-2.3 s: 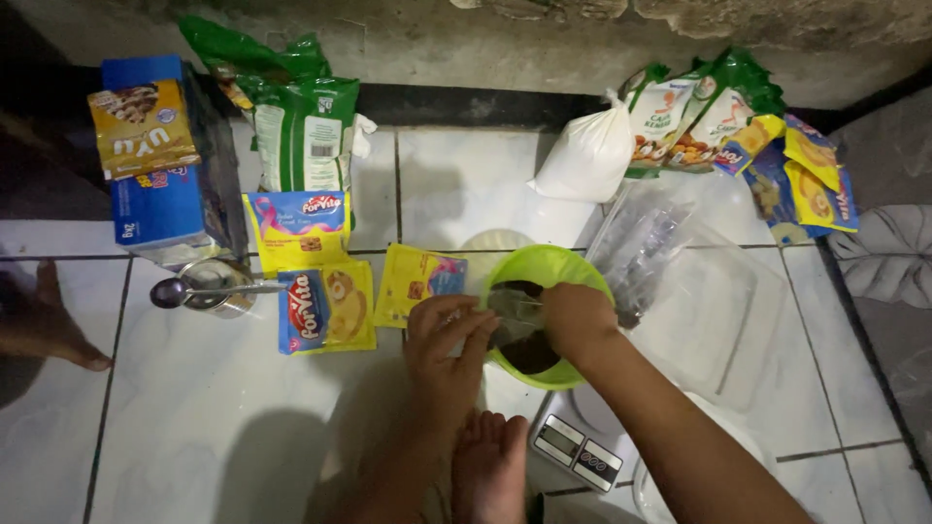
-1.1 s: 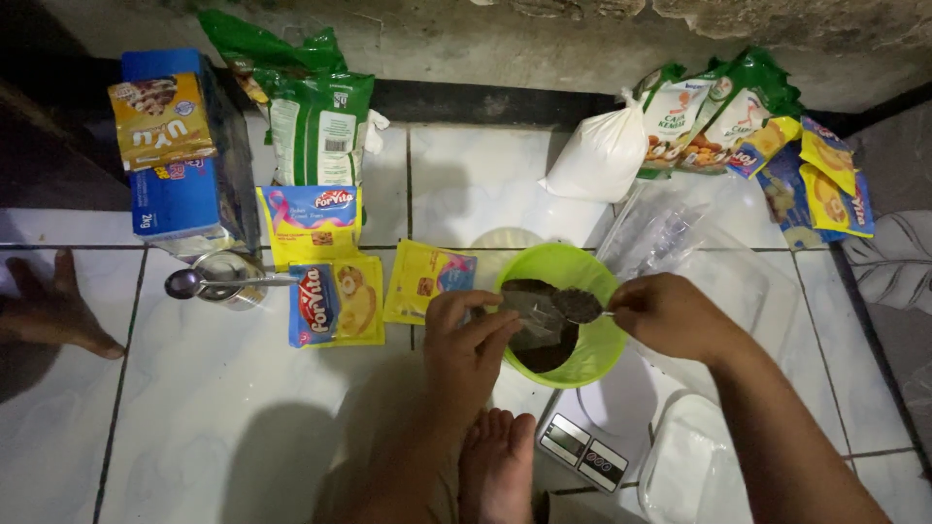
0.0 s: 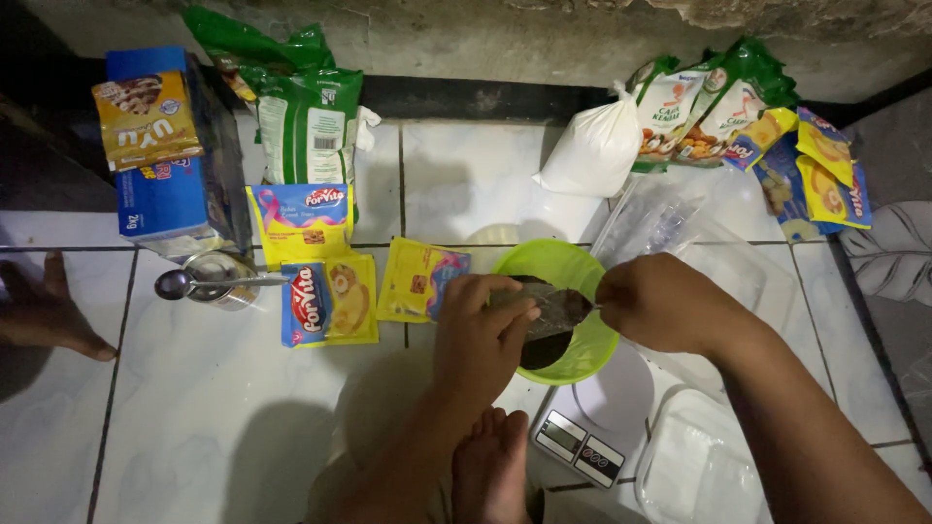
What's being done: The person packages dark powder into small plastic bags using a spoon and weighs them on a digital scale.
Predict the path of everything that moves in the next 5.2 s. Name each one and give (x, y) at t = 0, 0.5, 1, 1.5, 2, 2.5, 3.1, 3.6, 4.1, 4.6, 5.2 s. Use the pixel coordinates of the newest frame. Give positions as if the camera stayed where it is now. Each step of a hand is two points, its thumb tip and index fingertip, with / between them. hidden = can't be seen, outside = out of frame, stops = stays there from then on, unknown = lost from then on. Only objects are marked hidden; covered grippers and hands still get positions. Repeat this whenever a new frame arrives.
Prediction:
small clear plastic bag of dark powder: (542, 309) (531, 298) (503, 306) (525, 315) (557, 353) (603, 426) (609, 416) (691, 424) (620, 389) stops
metal spoon: (587, 306) (592, 301) (570, 310) (552, 318) stops
left hand: (534, 307)/(532, 308) (519, 301)/(522, 301) (482, 298)/(481, 293) (493, 311)/(501, 314) (515, 357)/(485, 311) (590, 444)/(585, 390) (578, 414)/(578, 383) (500, 362)/(508, 349) (428, 302)/(437, 301) stops
right hand: (595, 303)/(606, 313) (635, 311)/(643, 324) (558, 316)/(556, 322) (517, 344)/(551, 286) (628, 362)/(582, 333) (674, 416)/(617, 380) (677, 417)/(650, 392) (759, 431)/(732, 402) (663, 400)/(653, 386) (680, 412)/(690, 403) (685, 420)/(693, 406)

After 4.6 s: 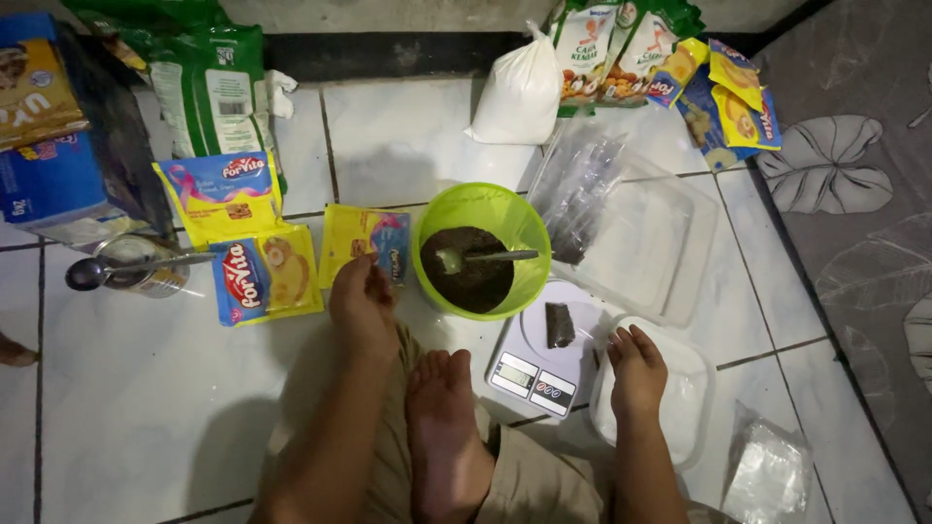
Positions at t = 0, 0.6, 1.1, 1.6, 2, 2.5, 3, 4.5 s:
small clear plastic bag of dark powder: (568, 325) (568, 325) (568, 325) (568, 325) (567, 323) (598, 341) (557, 314) (537, 305)
left hand: (367, 259)/(374, 259) (363, 257)/(373, 257) (365, 258)/(373, 258) (364, 257)/(373, 256) (365, 257)/(375, 256) (460, 339)/(462, 320) (535, 334)/(538, 318) (526, 321)/(533, 314)
right hand: (622, 339)/(631, 330) (625, 345)/(633, 332) (626, 342)/(632, 332) (609, 324)/(612, 340) (590, 338)/(597, 335) (641, 328)/(641, 329) (564, 282)/(550, 283) (535, 268)/(520, 257)

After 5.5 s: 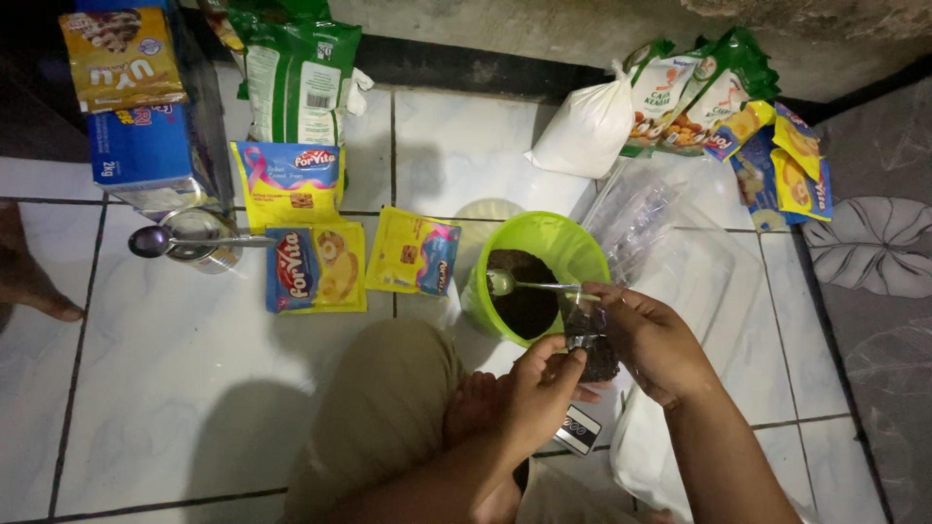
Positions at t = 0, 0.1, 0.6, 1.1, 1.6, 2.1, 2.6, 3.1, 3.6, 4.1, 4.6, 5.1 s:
small clear plastic bag of dark powder: (588, 339) (588, 339) (589, 339) (590, 338) (594, 335) (610, 356) (603, 350) (646, 370) (612, 361) stops
left hand: (581, 352)/(588, 345) (580, 351)/(586, 344) (580, 352)/(586, 344) (581, 352)/(585, 344) (580, 353)/(584, 343) (578, 357)/(575, 337) (571, 345)/(582, 333) (557, 347)/(570, 329) (443, 267)/(442, 266) stops
right hand: (606, 297)/(582, 292) (604, 300)/(581, 291) (604, 300)/(581, 291) (607, 299)/(582, 292) (617, 302)/(593, 289) (664, 368)/(637, 343) (644, 315)/(627, 310) (705, 368)/(683, 360) (649, 364)/(640, 355) (670, 376)/(666, 383) (672, 377)/(663, 386) (657, 374)/(656, 382)

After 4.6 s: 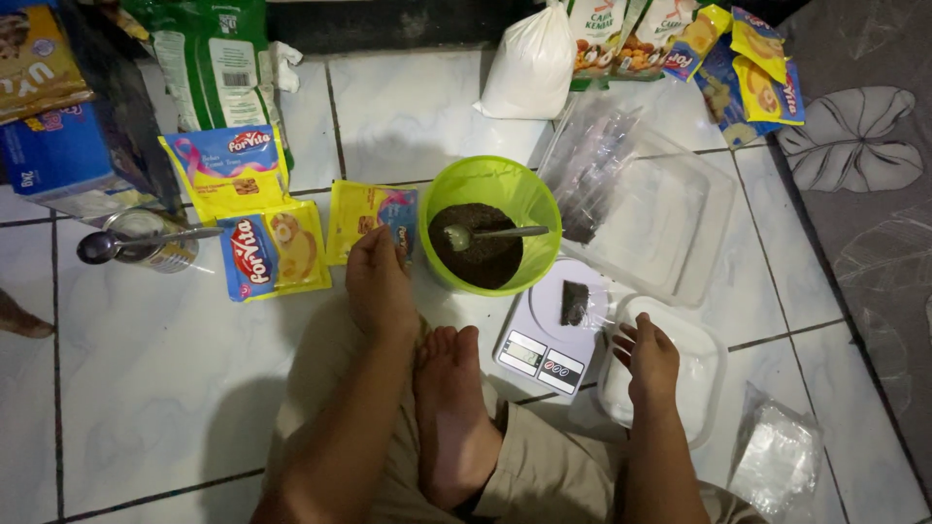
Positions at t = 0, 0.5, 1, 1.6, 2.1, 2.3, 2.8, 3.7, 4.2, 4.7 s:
small clear plastic bag of dark powder: (582, 304) (582, 304) (603, 305) (555, 282) (533, 265) (532, 264) (535, 267) (534, 271) (535, 270) (568, 302)
left hand: (387, 232)/(388, 229) (386, 231)/(388, 230) (407, 240)/(417, 248) (538, 300)/(545, 289) (534, 290)/(544, 282) (533, 291)/(542, 281) (532, 290)/(544, 280) (534, 291)/(544, 286) (534, 301)/(535, 282) (542, 314)/(542, 268)
right hand: (641, 312)/(636, 323) (625, 312)/(629, 321) (630, 302)/(622, 312) (557, 245)/(546, 232) (528, 232)/(515, 220) (526, 224)/(513, 223) (538, 222)/(517, 226) (538, 225)/(518, 225) (571, 249)/(549, 227) (616, 284)/(600, 279)

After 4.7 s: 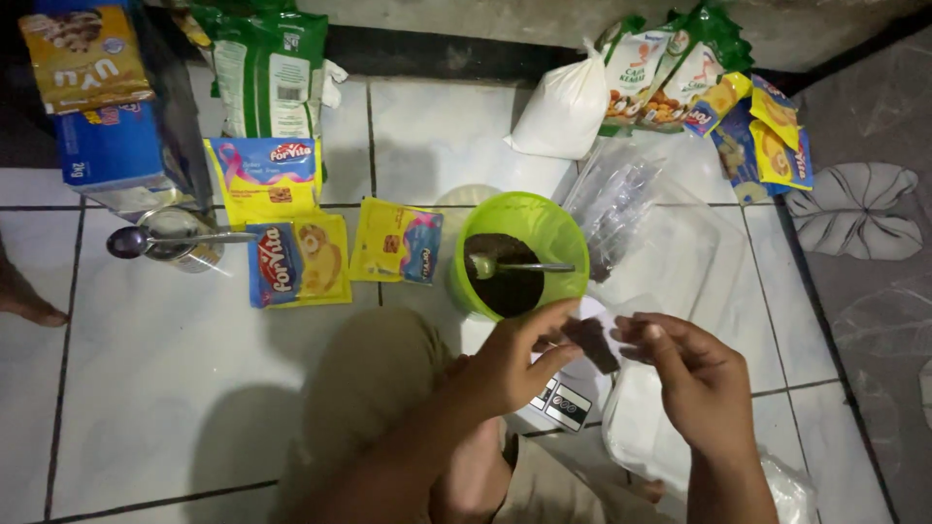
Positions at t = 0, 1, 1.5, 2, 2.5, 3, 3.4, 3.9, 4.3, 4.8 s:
small clear plastic bag of dark powder: (599, 341) (595, 339) (595, 339) (595, 339) (620, 351) (596, 353) (567, 311) stops
left hand: (577, 351)/(580, 306) (493, 289)/(496, 279) (486, 290)/(491, 280) (484, 290)/(488, 280) (487, 296)/(489, 283) (579, 365)/(588, 362) (562, 334)/(571, 332) stops
right hand: (652, 329)/(634, 323) (642, 353)/(640, 358) (649, 357)/(645, 364) (627, 354)/(634, 360) (639, 353)/(640, 352) (628, 311)/(620, 305) (574, 272)/(550, 267) (568, 268)/(547, 269) stops

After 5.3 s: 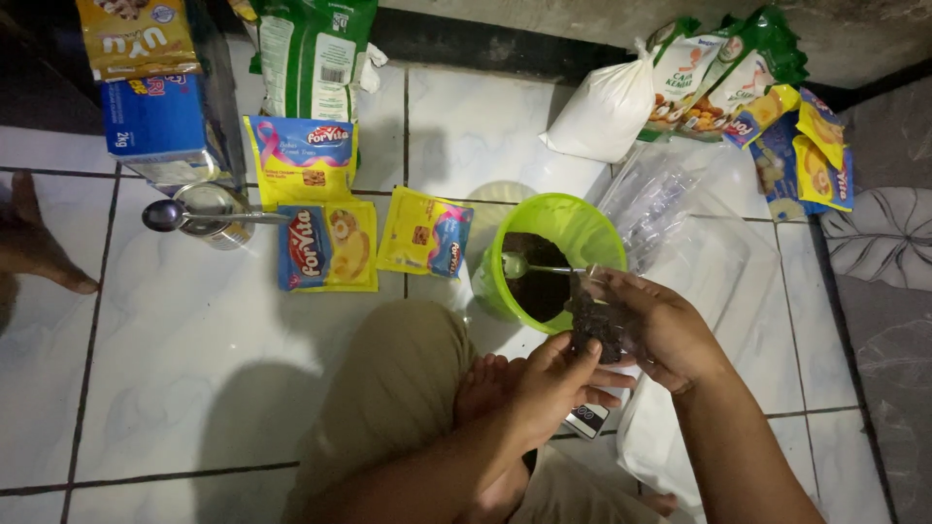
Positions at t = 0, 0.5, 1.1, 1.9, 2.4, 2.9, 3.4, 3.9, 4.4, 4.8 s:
small clear plastic bag of dark powder: (600, 319) (608, 323) (649, 381) (625, 350) (621, 347) (621, 347) (642, 354) (638, 345) (612, 309) (609, 307)
left hand: (597, 342)/(613, 343) (595, 352)/(597, 331) (592, 357)/(596, 335) (495, 265)/(493, 260) (491, 260)/(489, 257) (493, 262)/(492, 255) (501, 270)/(496, 262) (608, 359)/(611, 348) (593, 332)/(601, 333) (591, 331)/(599, 338)
right hand: (613, 280)/(589, 273) (673, 331)/(650, 300) (709, 372)/(690, 368) (669, 366)/(669, 371) (671, 366)/(668, 374) (667, 366)/(664, 374) (664, 363)/(663, 358) (687, 314)/(678, 312) (625, 265)/(599, 254) (616, 264)/(594, 261)

